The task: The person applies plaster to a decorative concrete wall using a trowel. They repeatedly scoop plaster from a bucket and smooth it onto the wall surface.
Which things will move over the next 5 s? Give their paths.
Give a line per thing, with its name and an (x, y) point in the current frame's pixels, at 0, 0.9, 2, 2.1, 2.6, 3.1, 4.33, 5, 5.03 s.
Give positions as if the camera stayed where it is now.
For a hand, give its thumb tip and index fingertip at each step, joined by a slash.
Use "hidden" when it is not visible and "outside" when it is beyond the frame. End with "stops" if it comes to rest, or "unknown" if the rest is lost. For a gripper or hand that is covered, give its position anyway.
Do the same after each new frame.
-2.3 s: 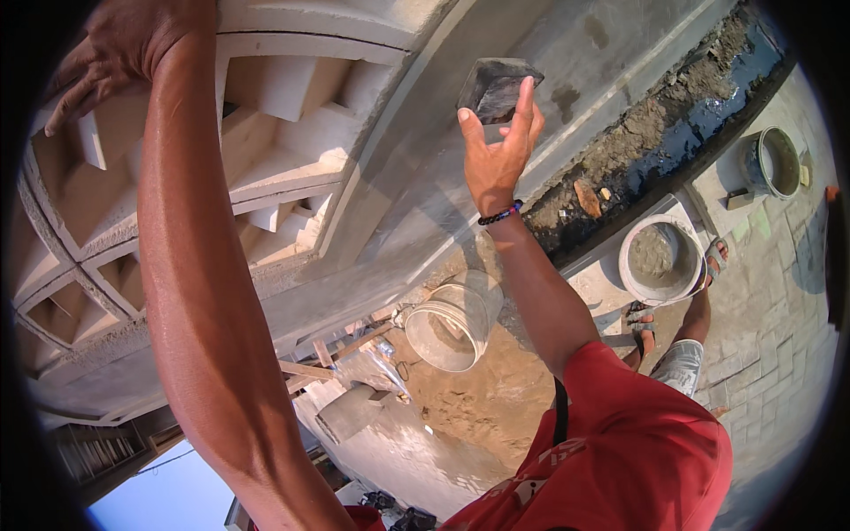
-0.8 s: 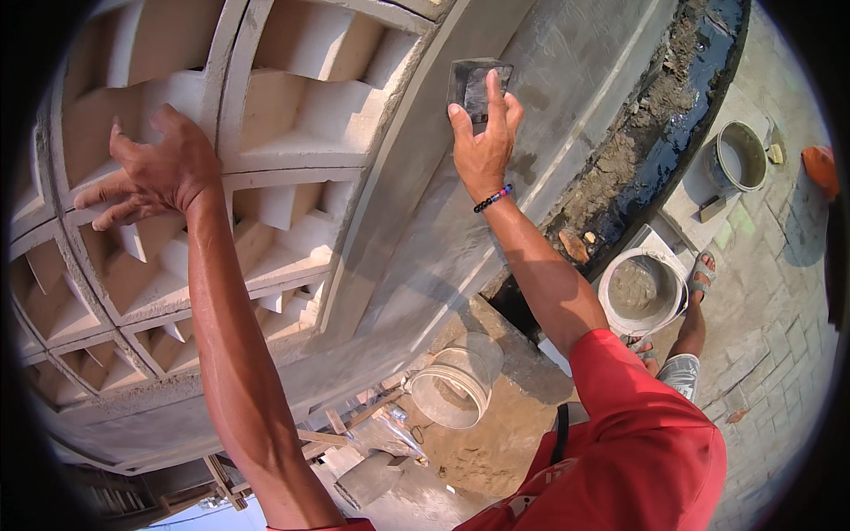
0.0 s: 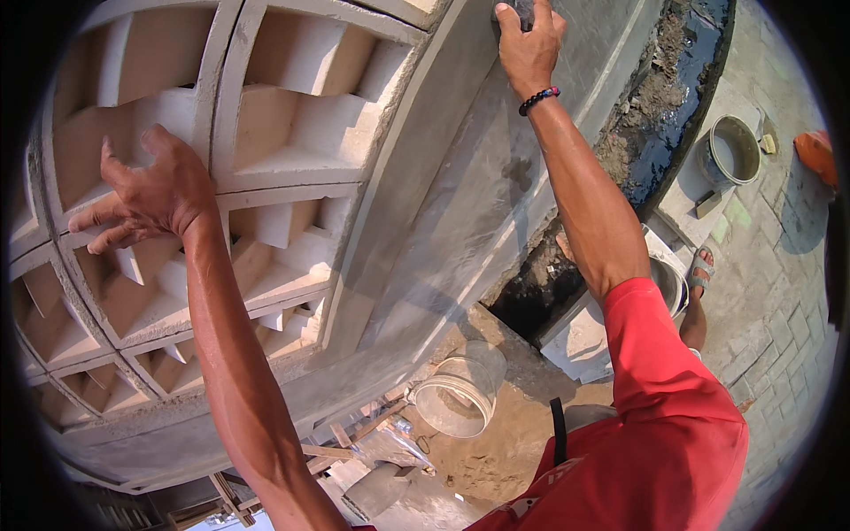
small dark plastering trowel: (515, 12) (455, 111) hidden outside hidden outside (402, 247) (789, 297) (791, 319)
left hand: (147, 133)/(107, 144) (156, 133)/(120, 139) (158, 185)/(122, 193) (159, 187)/(123, 195) (156, 198)/(124, 214) (154, 194)/(126, 218) (159, 117)/(111, 129) (539, 408)/(525, 392) (549, 430)/(538, 416)
right hand: (490, 24)/outside (437, 131)/(471, 83) unknown

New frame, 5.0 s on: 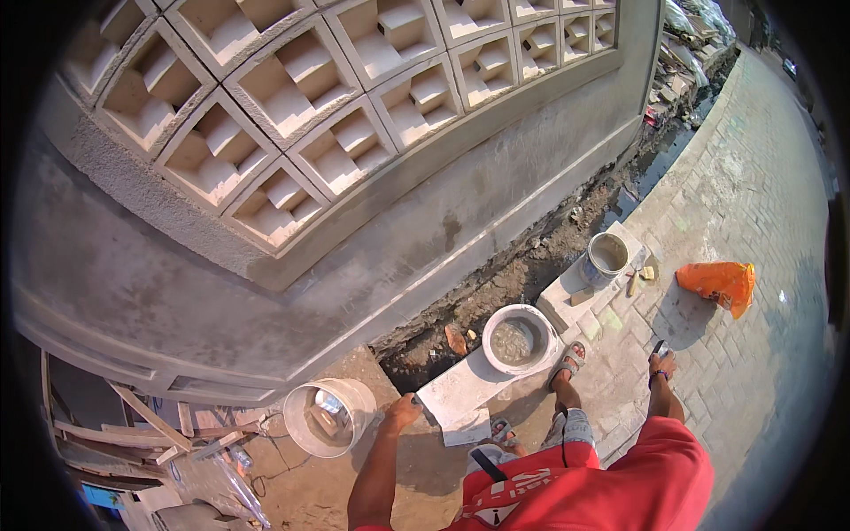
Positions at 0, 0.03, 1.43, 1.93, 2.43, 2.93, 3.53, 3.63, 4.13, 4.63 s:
small dark plastering trowel: (659, 349) (663, 365) (658, 440) (622, 427) (580, 448) (591, 441) (553, 391) (564, 409) (594, 405) (618, 468)
left hand: (425, 411)/(413, 399) (429, 445)/(417, 435) outside (467, 526)/(470, 523) (412, 518)/(415, 519) (327, 402)/(328, 400) (158, 278)/(149, 272) (195, 299)/(188, 292) (466, 390)/(465, 387) (580, 280)/(565, 280)
right hand: (653, 361)/(668, 354) (656, 372)/(671, 367) (655, 442)/(658, 435) (617, 430)/(624, 413) (587, 452)/(593, 435) (589, 426)/(586, 433) (566, 384)/(562, 389) (568, 405)/(567, 407) (595, 405)/(596, 408) (620, 465)/(617, 470)

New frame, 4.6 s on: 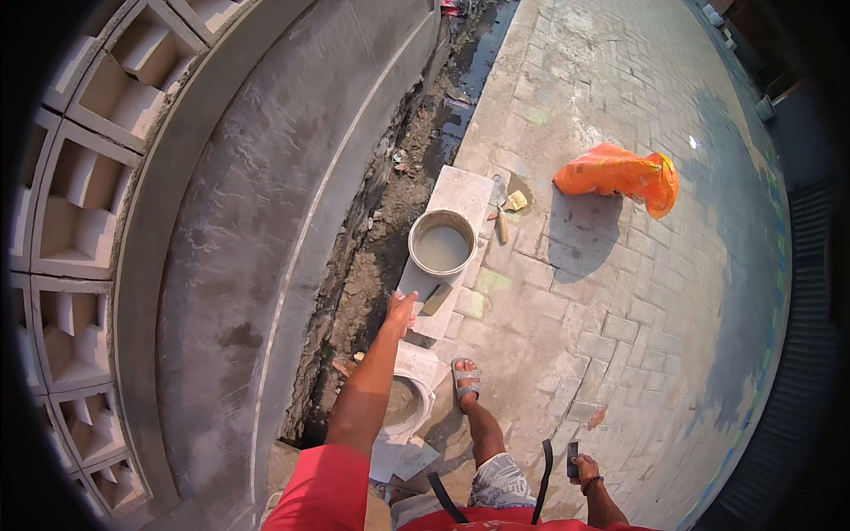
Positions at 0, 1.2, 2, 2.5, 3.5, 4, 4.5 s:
small dark plastering trowel: (572, 459) (553, 422) (420, 470) (372, 451) (357, 462) (479, 436) (161, 399)
small bucket of murky water: (442, 244) (371, 446) (357, 461) stops
left hand: (415, 294)/(399, 294) (375, 472)/(371, 453) (368, 470)/(356, 457) (374, 468)/(356, 463) outside unknown
right hand: (571, 460)/(573, 457) (553, 425)/(560, 412) (433, 484)/(419, 458) (382, 465)/(373, 444) (361, 474)/(358, 451) (464, 448)/(485, 426) (161, 419)/(172, 388)

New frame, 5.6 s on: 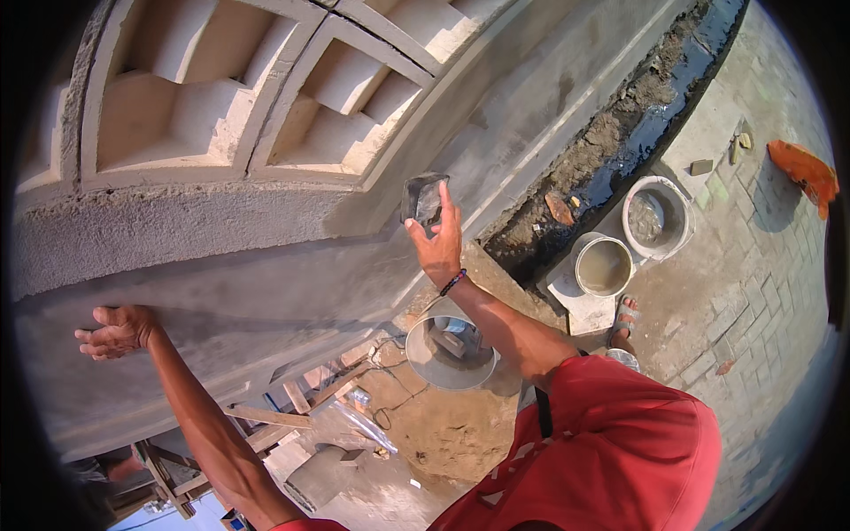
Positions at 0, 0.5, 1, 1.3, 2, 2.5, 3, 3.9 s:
small dark plastering trowel: (425, 199) (419, 170) (482, 79) (387, 207) (483, 89) (485, 98) (497, 107) (514, 123)
right hand: (410, 217)/(446, 178) (398, 187)/(446, 155) (459, 103)/(510, 75) (375, 217)/(412, 182) (444, 116)/(490, 93) (451, 114)/(499, 93) (507, 40)/(544, 25) (539, 117)/(511, 120)

